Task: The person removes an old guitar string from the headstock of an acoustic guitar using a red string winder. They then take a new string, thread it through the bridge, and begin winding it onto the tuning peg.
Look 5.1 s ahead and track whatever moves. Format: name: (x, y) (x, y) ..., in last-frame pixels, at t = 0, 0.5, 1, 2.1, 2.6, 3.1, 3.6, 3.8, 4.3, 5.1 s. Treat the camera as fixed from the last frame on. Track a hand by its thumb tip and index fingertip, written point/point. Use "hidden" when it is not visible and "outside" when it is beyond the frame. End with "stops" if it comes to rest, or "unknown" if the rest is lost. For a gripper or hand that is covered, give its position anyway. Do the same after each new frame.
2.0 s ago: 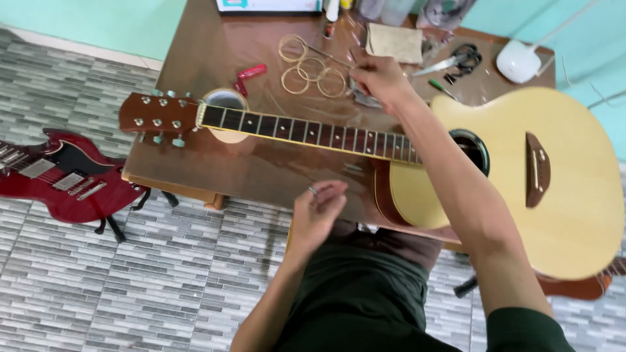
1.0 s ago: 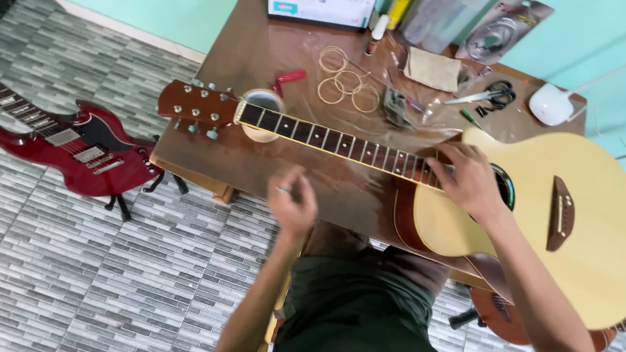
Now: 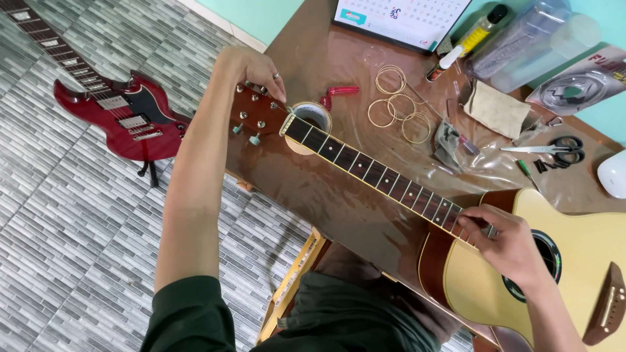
red string winder: (337, 93) (337, 93) (337, 93) (310, 83) (295, 94) (281, 93) (284, 89) (287, 92) (297, 96) (288, 85)
thin steel guitar string: (377, 164) (320, 127) (323, 141) (321, 131) (324, 133) (327, 133) (324, 133) (326, 133) (326, 133) (323, 142)
left hand: (283, 99)/(284, 99) (296, 99)/(283, 99) (284, 100)/(283, 100) (351, 166)/(339, 142) (350, 171)/(341, 147) (350, 169)/(341, 146) (350, 167)/(338, 145) (351, 167)/(338, 146) (350, 168)/(338, 147) (331, 157)/(326, 170)
right hand: (463, 224)/(460, 217) (322, 129)/(321, 133) (332, 160)/(329, 153) (309, 76)/(306, 77) (284, 87)/(294, 95) (261, 93)/(267, 92) (272, 77)/(280, 79) (280, 86)/(288, 89) (294, 89)/(309, 92) (284, 67)/(291, 78)

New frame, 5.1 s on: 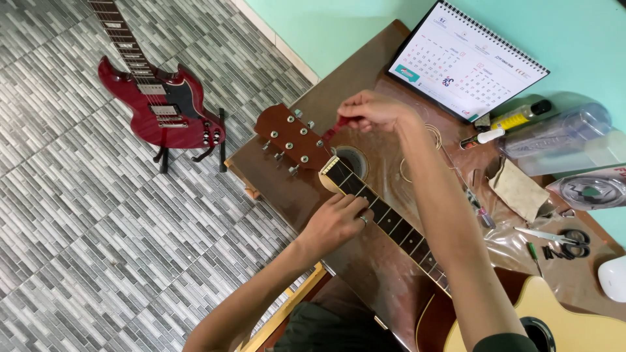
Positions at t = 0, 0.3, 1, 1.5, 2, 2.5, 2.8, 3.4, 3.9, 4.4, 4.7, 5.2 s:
red string winder: (336, 127) (336, 137) (338, 135) (337, 131) (325, 124) (334, 136) (330, 131) (324, 124) (334, 135) (334, 130) (336, 139) (333, 126)
thin steel guitar string: (364, 196) (336, 162) (336, 160) (351, 182) (352, 184) (349, 183) stops
left hand: (368, 211)/(360, 222) (328, 170)/(339, 166) (325, 167)/(330, 169) (347, 191)/(352, 186) (346, 193)/(353, 187) (348, 193)/(349, 189) stops
right hand: (338, 111)/(341, 122) (341, 128)/(346, 136) (345, 121)/(346, 131) (342, 114)/(345, 124) (327, 104)/(327, 113) (334, 125)/(342, 132) (329, 120)/(336, 127) (324, 102)/(325, 113) (333, 126)/(338, 134) (335, 113)/(339, 121) (341, 127)/(346, 134) (334, 107)/(335, 120)

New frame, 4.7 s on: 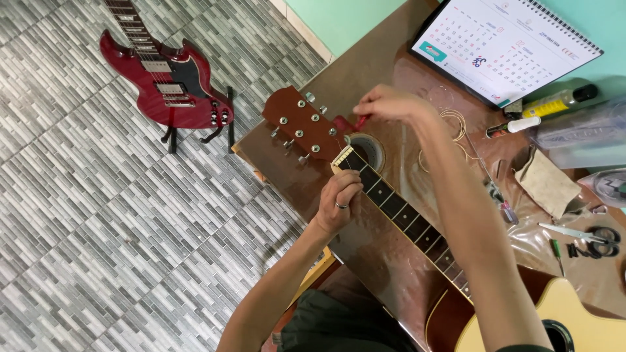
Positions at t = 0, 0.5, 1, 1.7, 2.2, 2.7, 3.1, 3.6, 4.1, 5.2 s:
red string winder: (350, 124) (347, 111) (338, 110) (352, 122) (344, 108) (369, 103) (386, 117) stops
thin steel guitar string: (360, 175) (360, 174) (361, 174) (363, 174) (362, 174) (364, 174) (394, 193) outside outside outside
left hand: (359, 189)/(362, 184) (359, 189)/(361, 184) (360, 189)/(362, 185) (363, 189)/(365, 183) (362, 189)/(364, 184) (365, 190)/(365, 183) (386, 210)/(389, 200) outside outside outside
right hand: (356, 111)/(362, 119) (349, 90)/(349, 103) (338, 87)/(342, 99) (357, 107)/(364, 117) (346, 84)/(347, 94) (376, 108)/(381, 105) (402, 175)/(392, 162) outside outside outside

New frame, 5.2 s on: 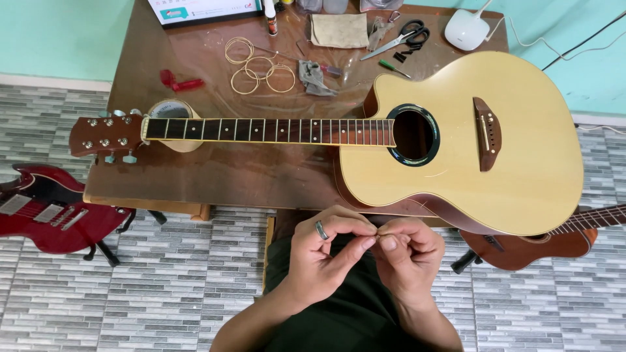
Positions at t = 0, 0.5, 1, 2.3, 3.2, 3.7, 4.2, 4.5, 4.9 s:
thin steel guitar string: (379, 233) (373, 236) (364, 233) (359, 252) (368, 249) (354, 232) (350, 237) (347, 237) (356, 236)
left hand: (372, 238)/(371, 234) (363, 245)/(367, 236) (357, 230)/(355, 232) (354, 249)/(352, 246) (360, 253)/(362, 249) (350, 237)/(348, 241) (349, 242)/(347, 244) (346, 241)/(343, 243) (348, 241)/(352, 241)
right hand: (387, 238)/(382, 235) (377, 239)/(377, 235) (366, 242)/(371, 230) (365, 249)/(366, 254) (376, 247)/(376, 256) (356, 236)/(356, 227) (355, 243)/(349, 235) (355, 242)/(355, 245) (364, 230)/(364, 238)

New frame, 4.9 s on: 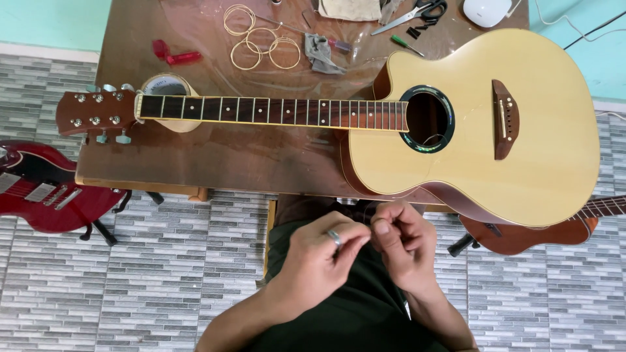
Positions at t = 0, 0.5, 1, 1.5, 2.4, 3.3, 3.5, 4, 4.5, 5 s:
thin steel guitar string: (372, 229) (380, 228) (375, 226) (376, 226) (338, 222) (350, 222) (349, 228) (360, 231) (368, 225) (364, 223)
left hand: (364, 235)/(369, 235) (377, 240)/(372, 224) (367, 227)/(367, 225) (365, 231)/(370, 231) (283, 203)/(280, 203) (344, 233)/(342, 229) (337, 228)/(336, 226) (345, 232)/(343, 228) (352, 234)/(365, 226) (357, 220)/(361, 217)
right hand: (379, 223)/(378, 230) (388, 232)/(383, 234) (384, 230)/(381, 234) (384, 229)/(383, 237) (372, 233)/(368, 223) (354, 225)/(350, 210) (357, 231)/(353, 227) (365, 235)/(375, 242) (373, 225)/(378, 236) (368, 227)/(368, 219)

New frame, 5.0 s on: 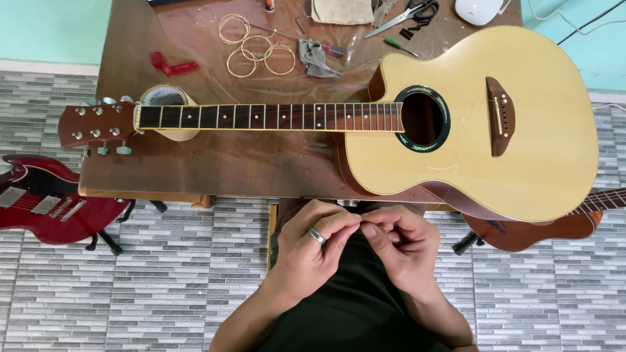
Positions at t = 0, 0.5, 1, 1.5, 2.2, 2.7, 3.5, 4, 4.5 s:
thin steel guitar string: (361, 223) (361, 227) (358, 227) (361, 229) (361, 222) (362, 235) stops
left hand: (354, 220)/(357, 217) (352, 229)/(354, 229) (353, 225)/(353, 230) (354, 229)/(356, 232) (356, 222)/(354, 227) (359, 237)/(360, 244) (357, 233)/(358, 242) stops
right hand: (366, 227)/(365, 219) (367, 231)/(368, 228) (363, 231)/(364, 221) (368, 231)/(366, 229) (363, 227)/(364, 221) (373, 238)/(362, 235) (369, 235)/(362, 235) (372, 237)/(372, 233) (379, 243)/(369, 240)

